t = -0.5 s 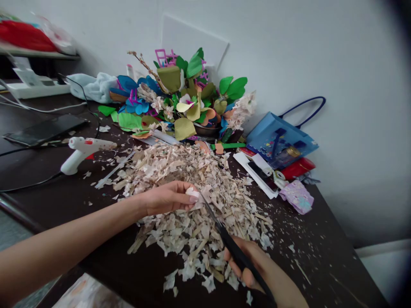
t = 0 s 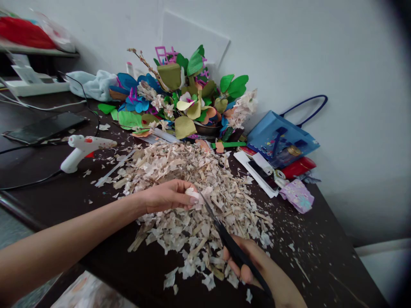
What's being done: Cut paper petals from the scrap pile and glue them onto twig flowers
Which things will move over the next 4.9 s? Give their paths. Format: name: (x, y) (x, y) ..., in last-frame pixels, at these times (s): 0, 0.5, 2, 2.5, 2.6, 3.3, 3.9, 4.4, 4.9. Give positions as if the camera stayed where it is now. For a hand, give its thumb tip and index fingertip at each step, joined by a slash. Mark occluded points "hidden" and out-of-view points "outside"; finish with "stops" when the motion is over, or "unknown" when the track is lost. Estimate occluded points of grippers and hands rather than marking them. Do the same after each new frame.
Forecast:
black-handled scissors: (228, 240) (226, 240) (239, 214) (234, 214) (236, 214) (244, 213) (239, 220) (218, 234) (212, 237)
small pale paper piece: (195, 197) (193, 196) (194, 210) (212, 233) (212, 236) (210, 227) (198, 201) (190, 182) (189, 183)
left hand: (199, 204)/(195, 201) (197, 206)/(195, 204) (199, 214)/(209, 222) (197, 229)/(213, 249) (200, 231)/(222, 239) (210, 230)/(209, 228) (205, 206)/(199, 205) (199, 186)/(190, 182) (200, 188)/(191, 186)
right hand: (241, 233)/(227, 265) (234, 245)/(228, 263) (228, 234)/(225, 233) (216, 235)/(218, 229) unknown

